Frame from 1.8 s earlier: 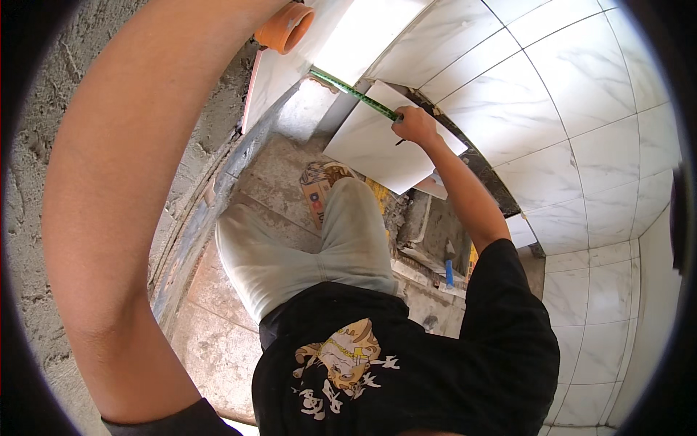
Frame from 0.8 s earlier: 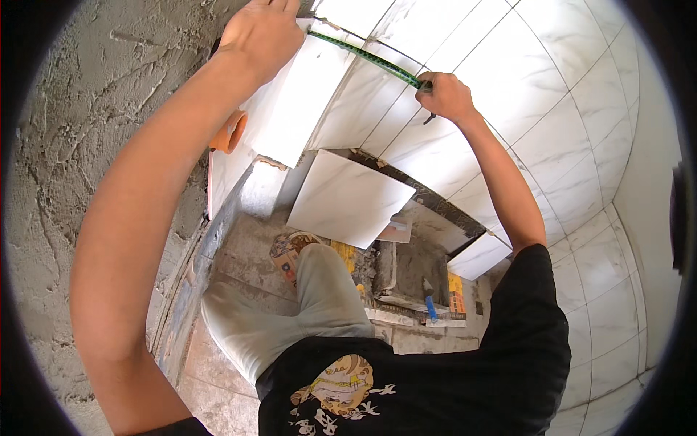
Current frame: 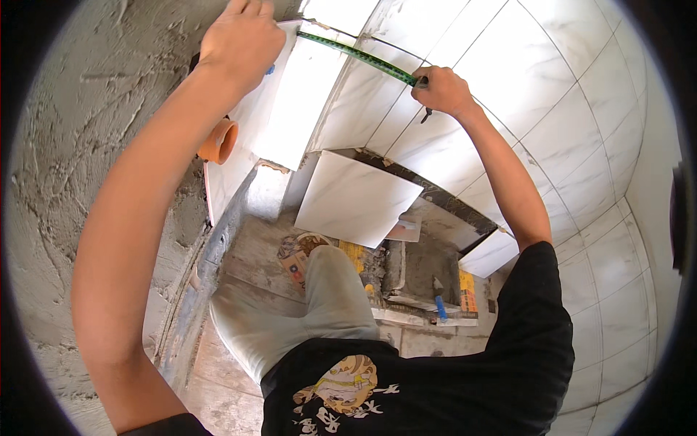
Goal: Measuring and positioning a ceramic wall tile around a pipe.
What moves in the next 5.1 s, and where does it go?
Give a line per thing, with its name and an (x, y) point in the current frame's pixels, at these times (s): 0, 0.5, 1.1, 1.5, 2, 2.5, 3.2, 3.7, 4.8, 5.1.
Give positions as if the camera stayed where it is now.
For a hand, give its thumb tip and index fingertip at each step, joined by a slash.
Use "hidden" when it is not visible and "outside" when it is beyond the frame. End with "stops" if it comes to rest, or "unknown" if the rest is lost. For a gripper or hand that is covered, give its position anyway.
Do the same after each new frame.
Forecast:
white ceramic tile with pipe cutouts: (249, 116) (250, 110) (255, 107) (263, 99) (249, 90) (209, 112) (240, 95) (217, 115) (223, 114) (228, 123)
tape measure with green blade: (421, 82) (416, 86) (327, 287) (279, 266) (245, 215) (238, 207) (238, 153) (232, 222) (243, 204) (252, 223)
left hand: (244, 42)/(260, 26) (245, 34)/(261, 21) (235, 47)/(251, 25) (227, 58)/(260, 25) (210, 62)/(240, 25) (219, 63)/(246, 24) (226, 69)/(255, 19) (230, 40)/(226, 29) (239, 30)/(227, 14) (268, 58)/(261, 42)
right hand: (421, 90)/(417, 81) (414, 95)/(410, 84) (321, 298)/(315, 278) (277, 279)/(268, 261) (239, 212)/(234, 195) (231, 202)/(231, 188) (228, 160)/(237, 115) (229, 201)/(226, 201) (237, 188)/(234, 197) (247, 206)/(240, 212)

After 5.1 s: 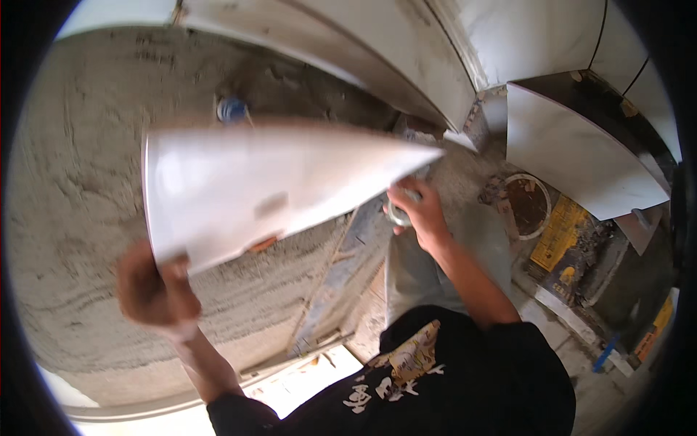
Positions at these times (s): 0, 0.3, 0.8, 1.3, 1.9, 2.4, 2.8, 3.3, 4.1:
white ceramic tile with pipe cutouts: (267, 180) (305, 270) (281, 216) (257, 156) (273, 146) (271, 139) (270, 142) (272, 138) (252, 173)
tape measure with green blade: (400, 207) (405, 232) (399, 212) (379, 185) (385, 181) (373, 166) (372, 167) (377, 159) (184, 91)
left hand: (164, 260)/(150, 243) (194, 325)/(158, 293) (161, 282)/(147, 267) (138, 187)/(131, 174) (161, 151)/(154, 141) (163, 146)/(153, 137) (160, 153)/(151, 143) (176, 149)/(149, 114) (166, 152)/(152, 127)
right hand: (388, 191)/(390, 189) (395, 212)/(391, 208) (392, 200)/(386, 191) (365, 174)/(367, 172) (368, 167)/(375, 164) (358, 169)/(378, 147) (357, 173)/(381, 135) (361, 169)/(386, 128) (169, 92)/(174, 79)

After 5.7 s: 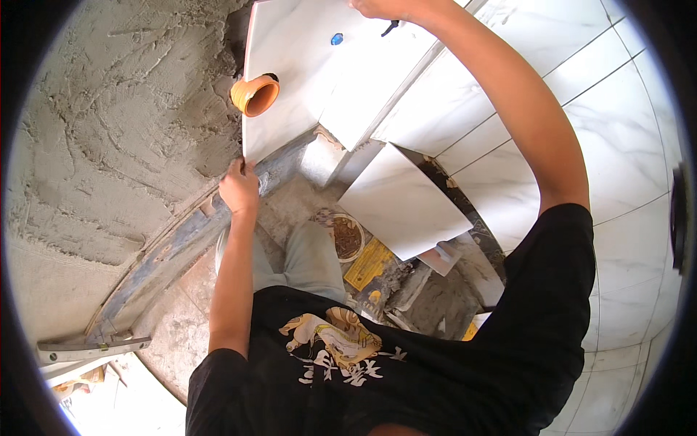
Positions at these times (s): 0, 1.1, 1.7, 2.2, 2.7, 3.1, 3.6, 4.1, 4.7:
white ceramic tile with pipe cutouts: (303, 65) (303, 65) (303, 60) (306, 61) (304, 62) (304, 60) (300, 62) (317, 67) (283, 66)
tape measure with green blade: hidden hidden outside hidden hidden hidden hidden (311, 163) (231, 185)
left hand: (249, 158)/(244, 159) (248, 172)/(245, 161) (252, 165)/(248, 162) (247, 163)/(247, 160) (247, 165)/(246, 160) (246, 163)/(244, 161) outside (290, 7)/outside (262, 1)/outside
right hand: outside outside outside outside outside (377, 1)/(370, 0) (352, 10)/(356, 1) (308, 138)/(306, 144) (242, 162)/(231, 162)

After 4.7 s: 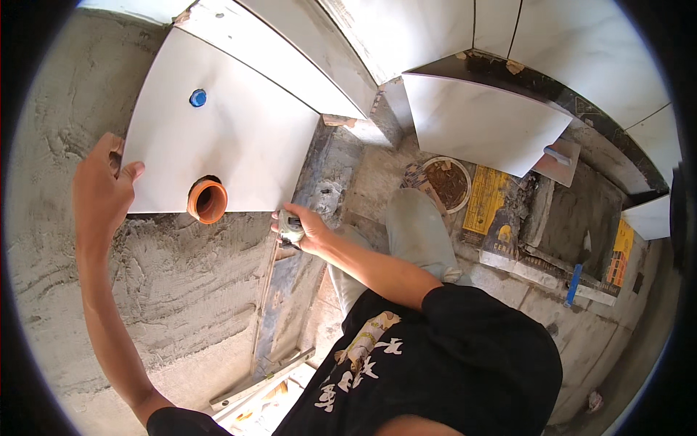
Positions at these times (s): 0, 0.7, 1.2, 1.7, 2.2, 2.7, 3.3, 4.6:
tape measure with green blade: (290, 227) (292, 228) (291, 230) (318, 239) (356, 229) (298, 208) stops
left hand: (135, 166)/(121, 154) (139, 162)/(139, 113) (143, 134)/(138, 99) (145, 118)/(135, 89) (152, 95)/(142, 99) (151, 87)/(151, 60) (141, 91)/(141, 72) (182, 46)/(183, 18)
right hand: (284, 204)/(278, 209) (287, 203)/(281, 211) (285, 205)/(279, 213) (311, 224)/(305, 229) (355, 224)/(338, 215) (285, 211)/(297, 198) stops

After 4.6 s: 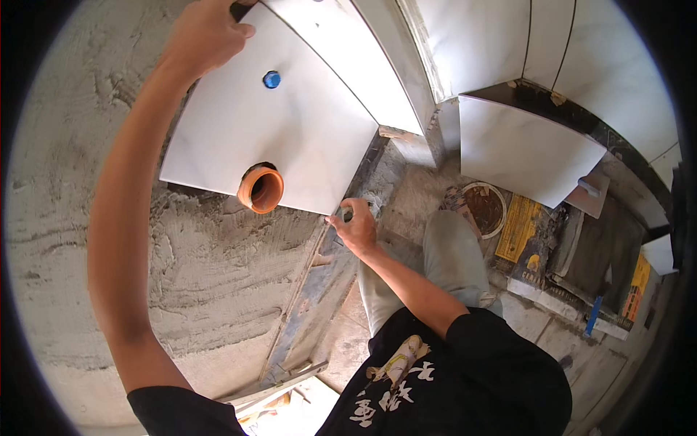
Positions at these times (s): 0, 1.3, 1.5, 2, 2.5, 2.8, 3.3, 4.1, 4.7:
tape measure with green blade: (344, 214) (342, 215) (342, 215) (336, 212) (334, 211) (345, 212) (353, 205) (413, 252) (410, 246)
left hand: (263, 23)/outside (211, 59)/(219, 39) (210, 69)/(211, 53) (190, 73)/(179, 75) (181, 78)/(170, 85) (189, 118)/(173, 117) (186, 111)/(172, 103) (196, 113)/(172, 110) (188, 116)/(164, 120)
right hand: (329, 218)/(344, 205) (327, 220)/(342, 207) (329, 220)/(343, 207) (323, 218)/(338, 203) (324, 218)/(339, 201) (329, 221)/(344, 205) (336, 217)/(350, 202) (399, 240)/(402, 240) (399, 236)/(399, 237)

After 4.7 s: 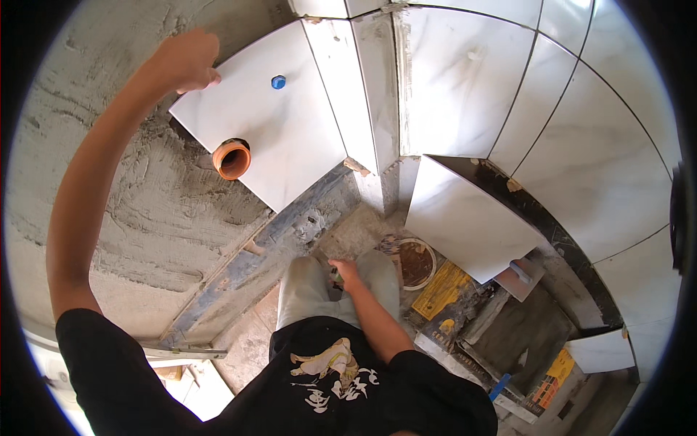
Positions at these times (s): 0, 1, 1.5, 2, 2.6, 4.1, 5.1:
white ceramic tile with pipe cutouts: (268, 116) (258, 115) (264, 119) (252, 118) (263, 125) stops
tape measure with green blade: (335, 274) (328, 266) (333, 271) (319, 254) (342, 266) (407, 331) (408, 320)
left hand: (210, 77)/(192, 69) (197, 51)/(177, 50) (203, 75)/(183, 78) (193, 70)/(173, 73) (210, 73)/(188, 77) (376, 335)/(377, 324) (390, 320)/(394, 313)
right hand: (328, 260)/(328, 261) (324, 253)/(324, 255) (330, 257)/(329, 259) (315, 242)/(312, 237) (340, 252)/(339, 253) (399, 335)/(401, 326) (392, 325)/(406, 303)

